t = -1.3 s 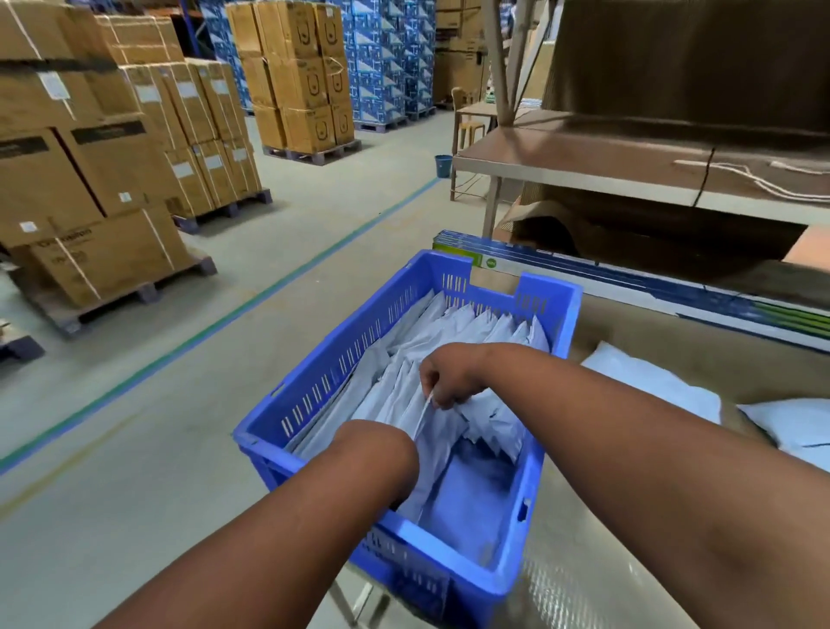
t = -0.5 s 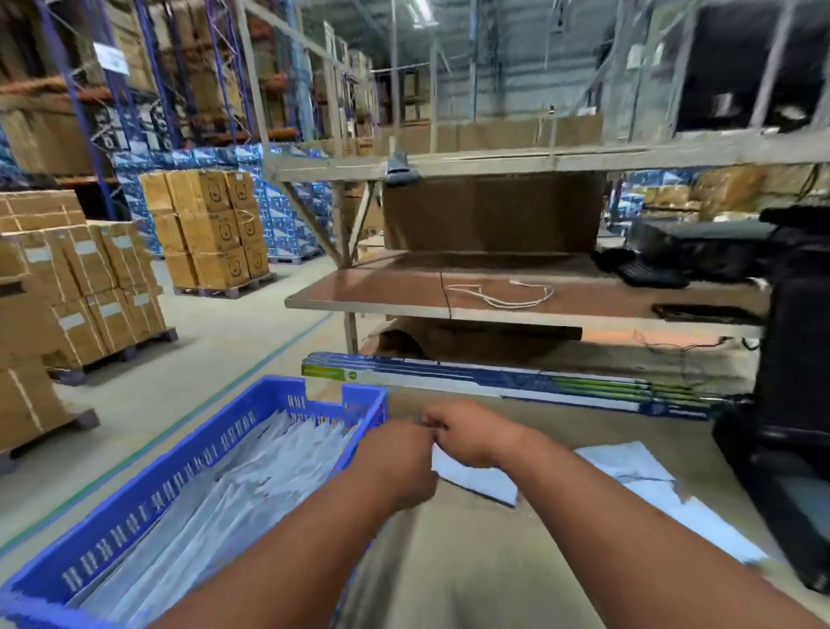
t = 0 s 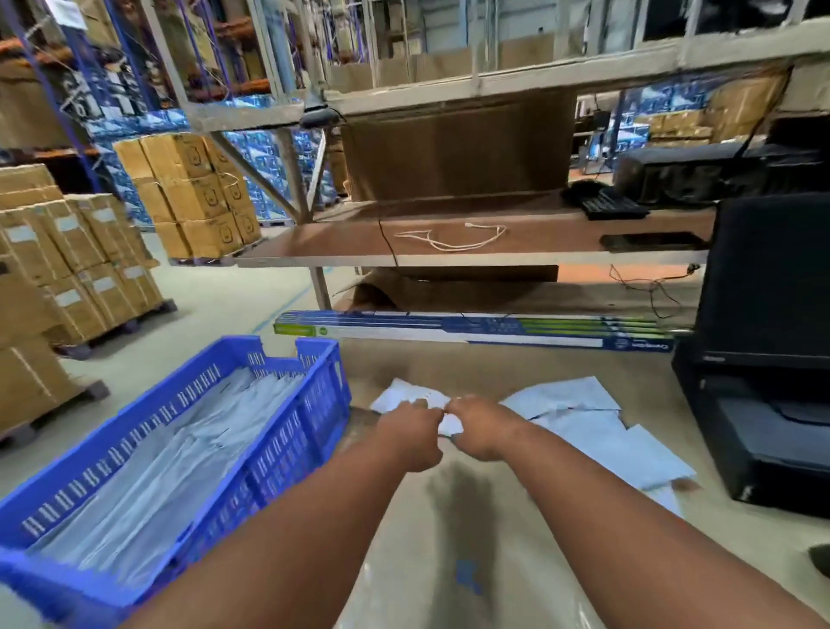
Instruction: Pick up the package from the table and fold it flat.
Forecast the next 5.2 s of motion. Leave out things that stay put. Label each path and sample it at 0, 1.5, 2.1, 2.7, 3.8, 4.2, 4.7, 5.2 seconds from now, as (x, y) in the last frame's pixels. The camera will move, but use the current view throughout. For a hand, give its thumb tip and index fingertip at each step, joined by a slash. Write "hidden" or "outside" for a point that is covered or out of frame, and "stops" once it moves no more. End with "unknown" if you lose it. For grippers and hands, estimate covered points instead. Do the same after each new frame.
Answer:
pale grey mailer package: (416, 402) (476, 570) (477, 614) outside outside outside (496, 618) (501, 608)
left hand: (437, 449)/(436, 419) (431, 594)/(453, 541) (436, 628)/(436, 565) (444, 618)/(441, 566) (482, 619)/(479, 570) (482, 620)/(482, 566) outside/(519, 580) (524, 616)/(525, 566)
right hand: (451, 436)/(446, 414) (535, 608)/(495, 549) outside/(495, 582) (456, 618)/(456, 569) (501, 628)/(498, 578) (501, 626)/(498, 572) outside/(532, 594) (538, 627)/(537, 574)

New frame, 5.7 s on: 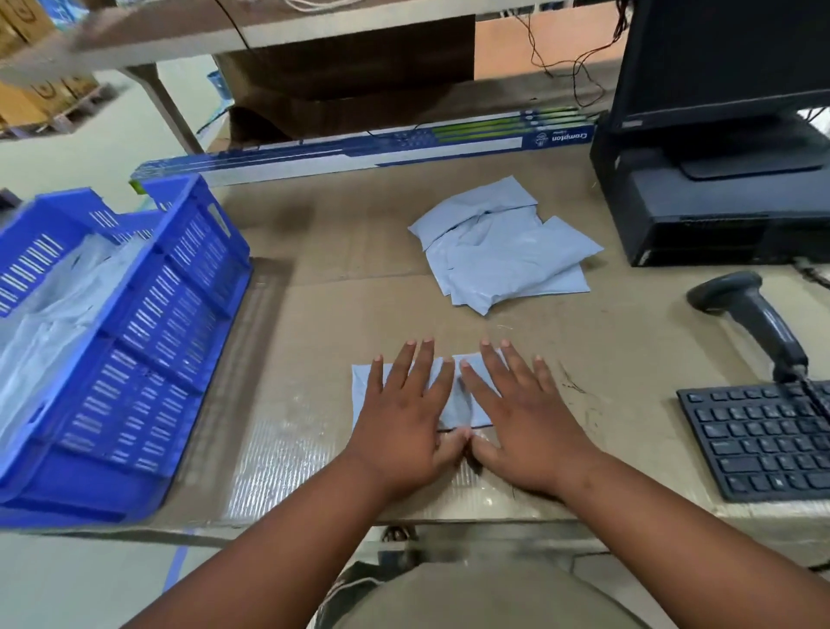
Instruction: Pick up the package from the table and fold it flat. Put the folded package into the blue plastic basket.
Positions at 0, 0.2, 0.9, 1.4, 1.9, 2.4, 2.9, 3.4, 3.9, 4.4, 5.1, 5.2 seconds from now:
pale grey mailer package: (437, 392) (435, 393) (430, 394) (438, 393) (437, 391) (431, 395) (434, 395) (445, 397) (393, 356) (16, 259) (81, 381) (86, 387)
left hand: (464, 424)/(446, 362) (463, 446)/(439, 376) (428, 454)/(399, 383) (411, 448)/(393, 389) (419, 418)/(421, 370) (367, 415)/(349, 371) (410, 417)/(392, 368) (426, 412)/(409, 366) (368, 354)/(358, 348) outside (25, 440)/(21, 430) (28, 446)/(33, 428)
right hand: (468, 433)/(466, 365) (462, 452)/(460, 380) (431, 455)/(427, 379) (417, 451)/(405, 385) (426, 416)/(429, 367) (497, 396)/(509, 345) (474, 409)/(480, 360) (458, 396)/(473, 361) (414, 330)/(436, 337) (11, 210)/(64, 209) (117, 342)/(93, 349) (132, 352)/(111, 363)

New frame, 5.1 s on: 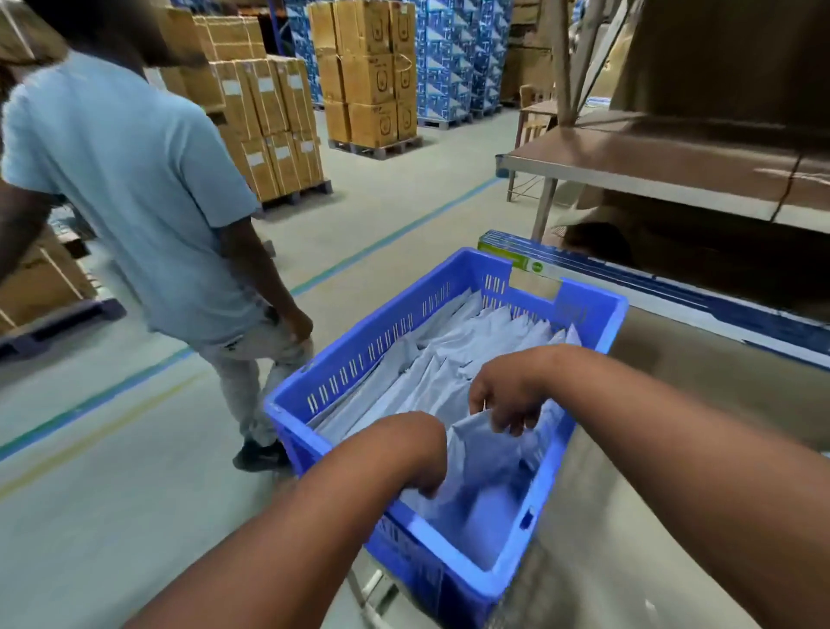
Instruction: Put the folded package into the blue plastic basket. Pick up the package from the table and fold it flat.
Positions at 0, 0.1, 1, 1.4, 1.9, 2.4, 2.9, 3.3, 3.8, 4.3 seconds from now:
left hand: (431, 486)/(423, 469) (427, 492)/(425, 469) (458, 488)/(427, 455) (639, 443)/(609, 416) outside outside outside outside outside outside
right hand: (505, 424)/(488, 420) (505, 437)/(489, 438) (473, 387)/(465, 373) (646, 413)/(624, 405) outside outside outside outside outside outside

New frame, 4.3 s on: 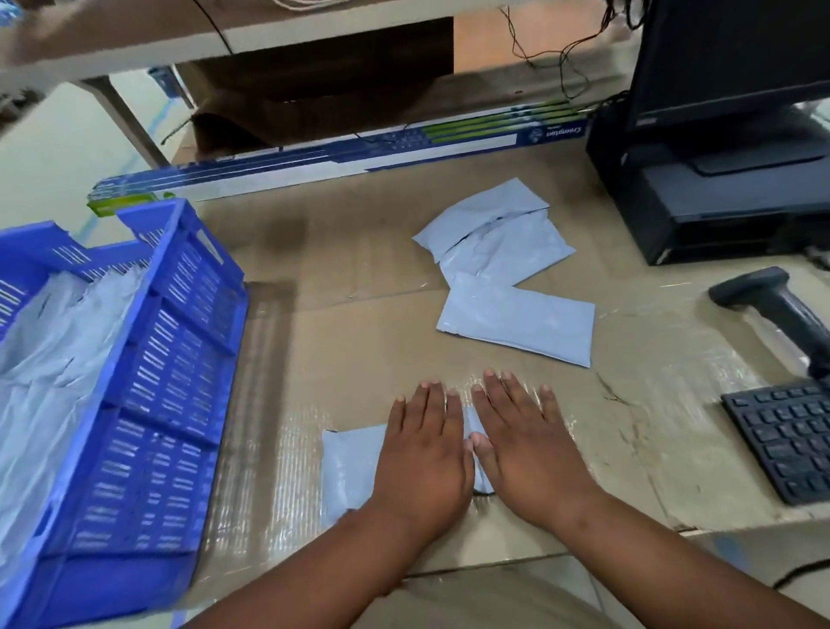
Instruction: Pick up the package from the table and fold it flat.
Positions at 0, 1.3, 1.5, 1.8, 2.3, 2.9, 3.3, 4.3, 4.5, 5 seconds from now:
left hand: (458, 440)/(445, 400) (412, 461)/(401, 417) (416, 457)/(403, 413) (414, 458)/(402, 412) (375, 496)/(360, 446) (372, 490)/(358, 441) (376, 510)/(353, 449) (416, 538)/(412, 470) (418, 529)/(415, 465) (407, 492)/(410, 441)
right hand: (480, 433)/(483, 392) (429, 460)/(423, 417) (431, 459)/(422, 414) (430, 457)/(419, 410) (399, 481)/(393, 433) (389, 482)/(380, 434) (389, 488)/(382, 438) (427, 531)/(432, 454) (428, 531)/(433, 448) (406, 486)/(384, 436)

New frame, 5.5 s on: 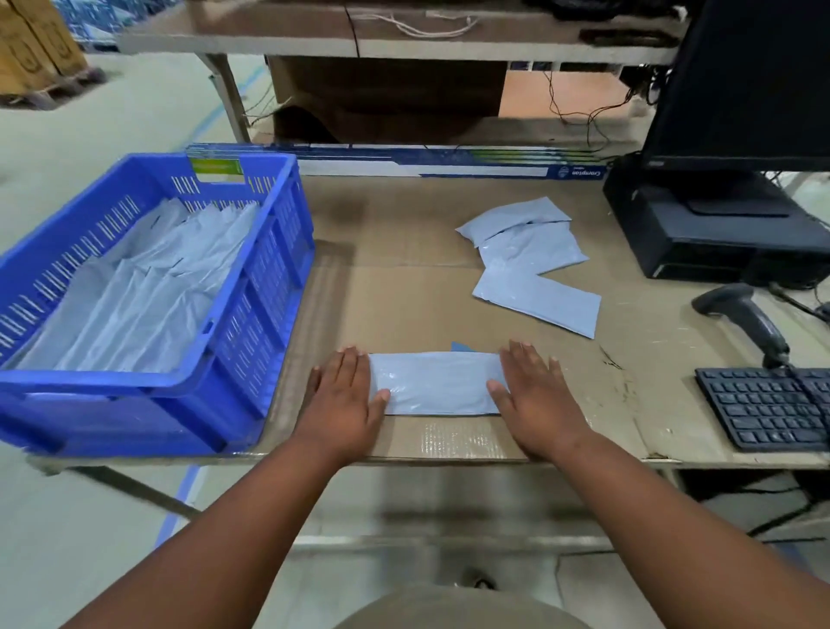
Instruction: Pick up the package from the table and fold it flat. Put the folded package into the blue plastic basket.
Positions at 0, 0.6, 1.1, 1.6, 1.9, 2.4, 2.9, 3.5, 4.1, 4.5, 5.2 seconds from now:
pale grey mailer package: (437, 384) (433, 383) (438, 379) (414, 304) (275, 199) (152, 285) (199, 337) (195, 346) hidden hidden hidden
pale grey mailer package: (538, 300) (538, 300) (538, 300) (538, 300) (538, 300) (538, 300) (538, 300) (538, 300) (538, 300) (538, 300) (519, 321)
left hand: (382, 389)/(364, 355) (398, 396)/(376, 355) (411, 388)/(405, 349) (386, 301)/(376, 298) (253, 224)/(235, 232) (123, 290)/(99, 282) (160, 384)/(143, 373) (170, 388)/(149, 383) (257, 228)/(223, 202) (503, 271)/(494, 238) (520, 353)/(509, 318)
right hand: (497, 381)/(507, 347) (475, 395)/(481, 356) (461, 394)/(461, 337) (427, 287)/(442, 290) (294, 175)/(311, 172) (153, 258)/(158, 241) (225, 316)/(216, 313) (215, 316)/(199, 315) (244, 199)/(231, 192) (504, 255)/(498, 241) (548, 344)/(530, 315)

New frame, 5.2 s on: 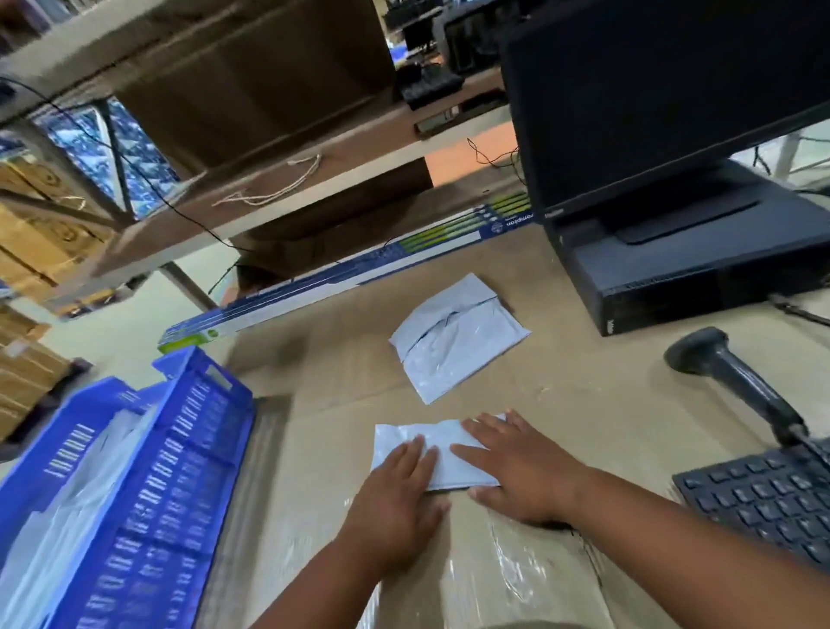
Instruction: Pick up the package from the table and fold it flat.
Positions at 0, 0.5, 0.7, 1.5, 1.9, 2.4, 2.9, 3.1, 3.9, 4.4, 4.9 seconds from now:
pale grey mailer package: (445, 453) (393, 526) (391, 525) (386, 531) (386, 528) (387, 529) (380, 533) (385, 530) (381, 534) (381, 535) (390, 531)
left hand: (444, 503)/(432, 453) (400, 579)/(382, 526) (396, 566)/(379, 524) (417, 512)/(405, 470) (380, 518)/(366, 482) (369, 528)/(354, 488) (370, 530)/(359, 491) (396, 554)/(385, 506) (375, 555)/(367, 505) (331, 570)/(316, 521) (381, 550)/(361, 500)
right hand: (469, 487)/(452, 444) (438, 544)/(413, 497) (441, 531)/(423, 479) (428, 506)/(420, 461) (400, 504)/(399, 457) (382, 524)/(371, 482) (384, 525)/(378, 488) (409, 547)/(396, 500) (398, 536)/(387, 488) (444, 517)/(449, 456) (426, 540)/(425, 477)

